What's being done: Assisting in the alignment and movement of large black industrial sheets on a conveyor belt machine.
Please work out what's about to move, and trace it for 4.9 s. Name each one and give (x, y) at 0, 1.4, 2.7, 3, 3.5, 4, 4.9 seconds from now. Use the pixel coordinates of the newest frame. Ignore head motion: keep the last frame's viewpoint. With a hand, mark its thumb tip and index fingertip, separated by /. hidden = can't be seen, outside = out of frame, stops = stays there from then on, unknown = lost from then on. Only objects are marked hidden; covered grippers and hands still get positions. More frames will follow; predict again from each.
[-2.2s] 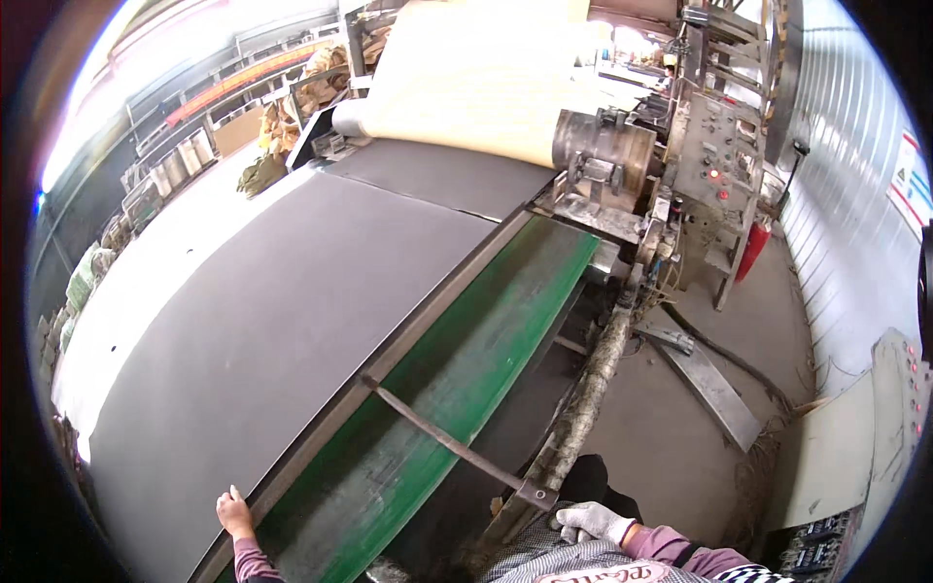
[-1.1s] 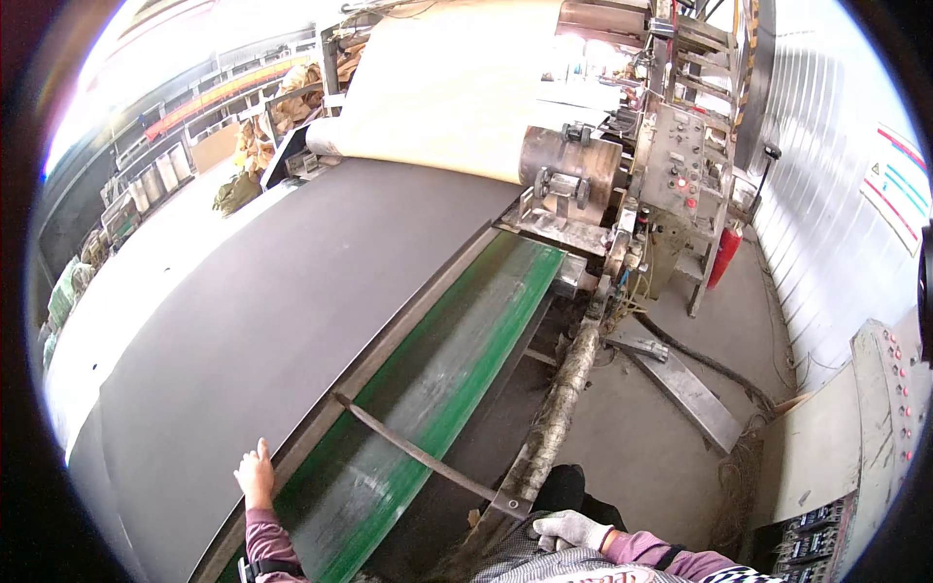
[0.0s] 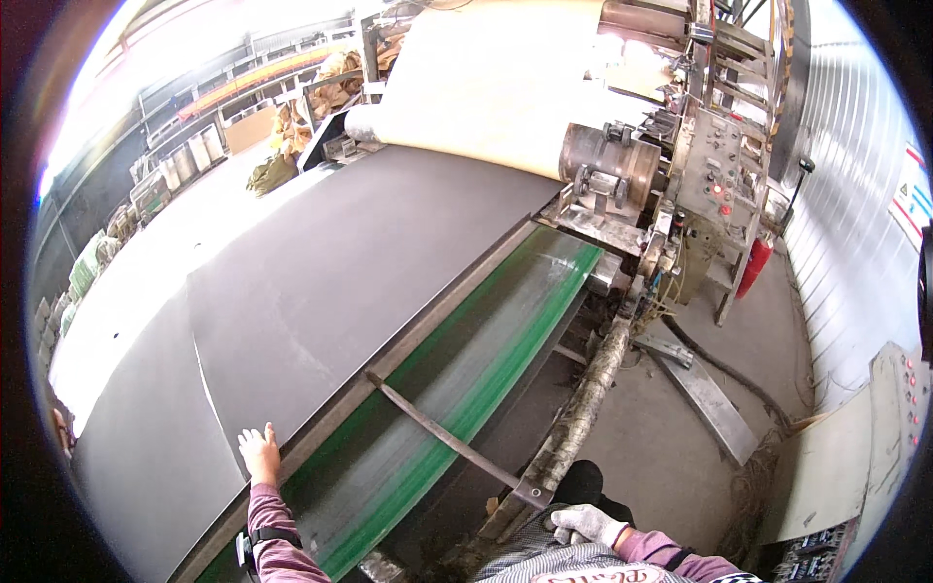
large black sheet: (357, 262) (435, 197) hidden hidden hidden hidden hidden
large black sheet: (146, 437) (253, 343) (327, 286) (326, 281) (337, 269) (361, 254) (408, 219)
large black sheet: hidden hidden (110, 449) (110, 449) (110, 449) (110, 449) (212, 378)
left hand: (272, 433)/(256, 431) (280, 427)/(273, 432) (317, 396)/(313, 403) (288, 436)/(286, 442) (283, 420)/(282, 417) (308, 409)/(299, 423) (260, 450)/(240, 452)

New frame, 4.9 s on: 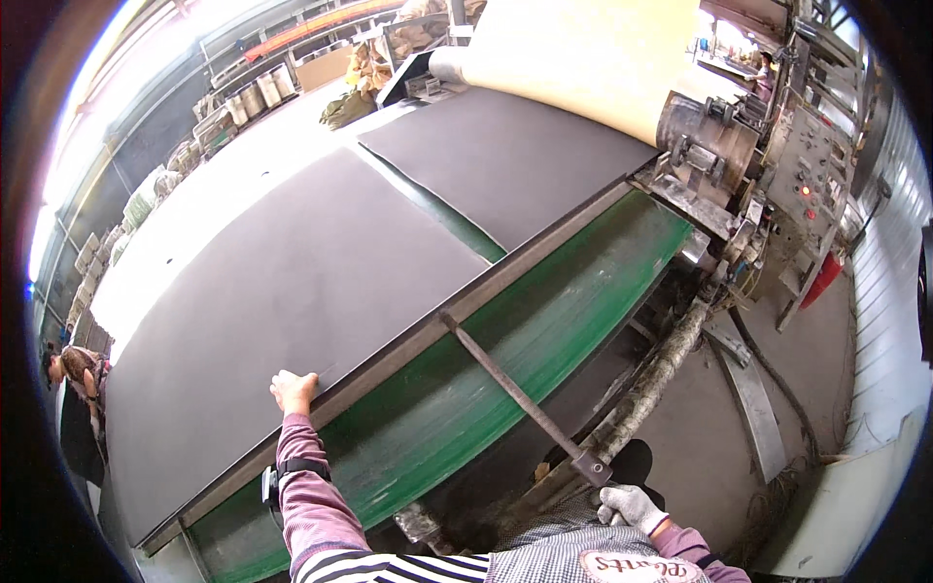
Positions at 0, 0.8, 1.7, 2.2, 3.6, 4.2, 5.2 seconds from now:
large black sheet: (270, 306) (377, 240) (410, 212) (419, 199) (477, 177) (477, 177) hidden
large black sheet: hidden hidden (136, 377) (136, 377) (246, 333) (321, 270) (418, 212)
left hand: (310, 382)/(287, 381) (297, 394)/(294, 409) (327, 363)/(321, 366) (374, 336)/(364, 355) (298, 393)/(273, 392) (367, 332)/(355, 330) (420, 311)/(409, 325)

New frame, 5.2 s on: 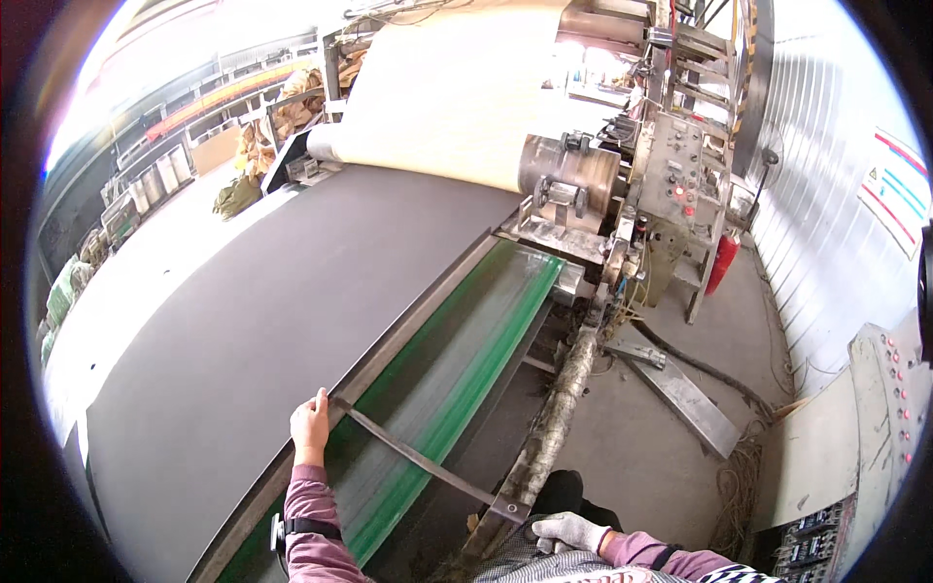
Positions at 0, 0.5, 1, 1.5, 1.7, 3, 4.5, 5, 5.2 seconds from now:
large black sheet: (284, 313) (280, 317) (297, 293) (321, 287) (323, 283) (410, 207) hidden hidden hidden
left hand: (319, 398)/(314, 413) (251, 473)/(251, 487) (286, 436)/(277, 444) (293, 433)/(279, 444) (325, 400)/(310, 418) (208, 495)/(210, 512) unknown
right hand: (536, 527)/(534, 537) (539, 528)/(534, 537) (538, 528)/(535, 537) (539, 529)/(537, 538) (541, 527)/(541, 538) (541, 528)/(538, 538) (517, 530)/(516, 539) stops

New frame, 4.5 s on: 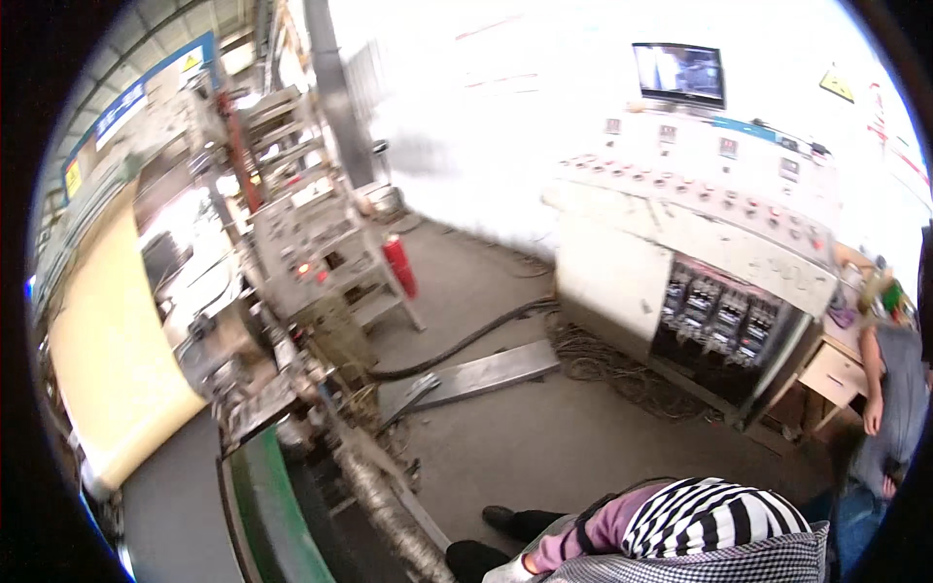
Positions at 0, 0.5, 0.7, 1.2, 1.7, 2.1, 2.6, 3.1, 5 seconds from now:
large black sheet: hidden hidden hidden outside (185, 565) (185, 565) (185, 565) hidden hidden
right hand: outside outside outside outside outside outside outside outside (498, 582)/(510, 582)

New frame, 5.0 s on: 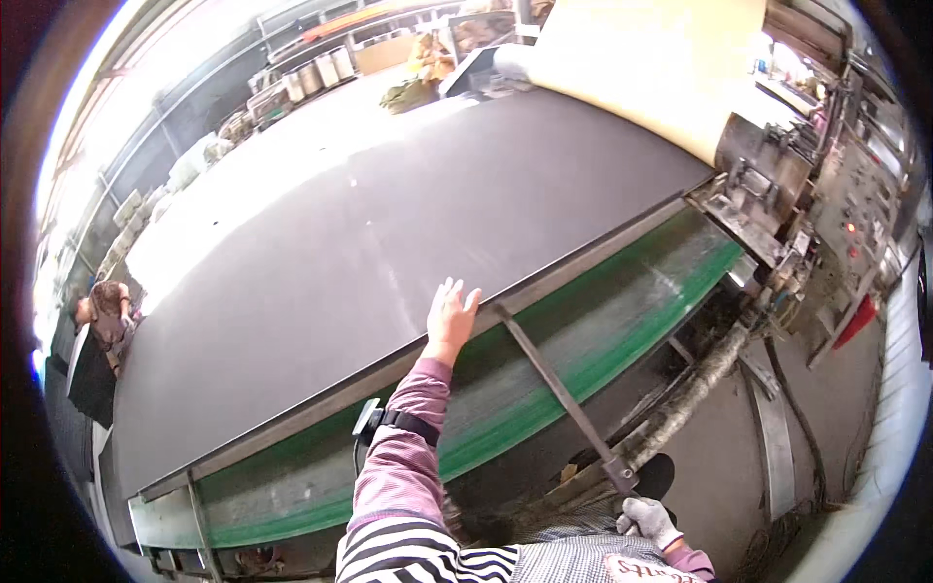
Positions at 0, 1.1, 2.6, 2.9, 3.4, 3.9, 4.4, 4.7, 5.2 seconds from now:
large black sheet: (510, 197) (614, 141) hidden hidden hidden hidden hidden hidden hidden
large black sheet: (241, 328) (382, 249) (453, 207) (480, 211) (456, 220) (592, 162) stops
large black sheet: hidden hidden (185, 356) (185, 356) (185, 356) (256, 333) (319, 276) (359, 259) (412, 229)
left hand: (473, 303)/(461, 287) (323, 349)/(318, 361) (395, 324)/(386, 317) (394, 321)/(378, 313) (398, 317)/(381, 319) (387, 322)/(364, 314) (359, 322)/(346, 321) (319, 360)/(309, 370) (298, 374)/(293, 386)

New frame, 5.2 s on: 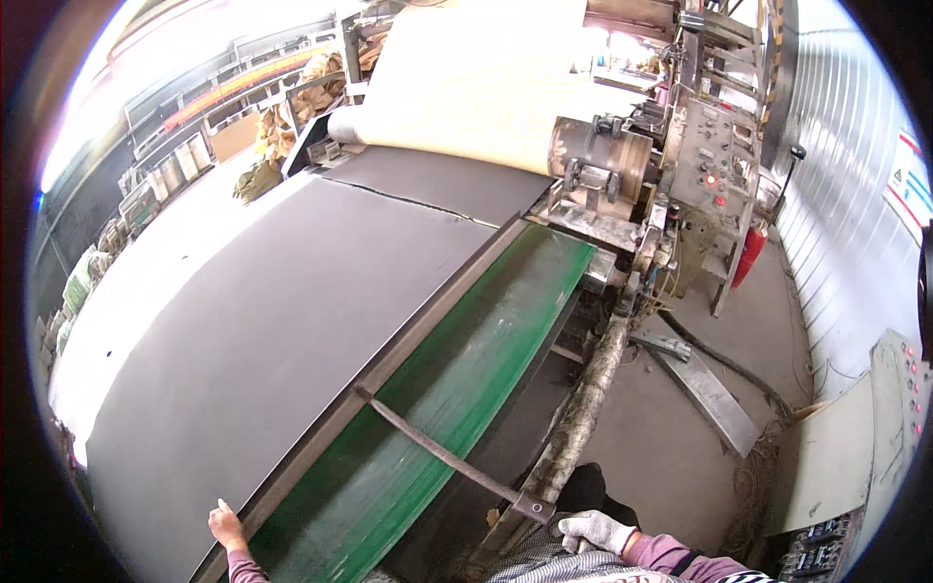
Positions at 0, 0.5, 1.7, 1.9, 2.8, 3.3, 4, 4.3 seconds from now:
large black sheet: (262, 335) (287, 302) (314, 276) (322, 275) (471, 167) stops
large black sheet: hidden hidden (107, 444) (107, 444) (161, 454) (219, 380) (275, 317) (288, 302)
left hand: (221, 497)/(222, 510) (313, 409)/(307, 430) (273, 437)/(268, 417) (250, 477)/(240, 470) (320, 412)/(311, 399) (260, 463)/(241, 468) (242, 473)/(245, 488) (302, 419)/(294, 440)

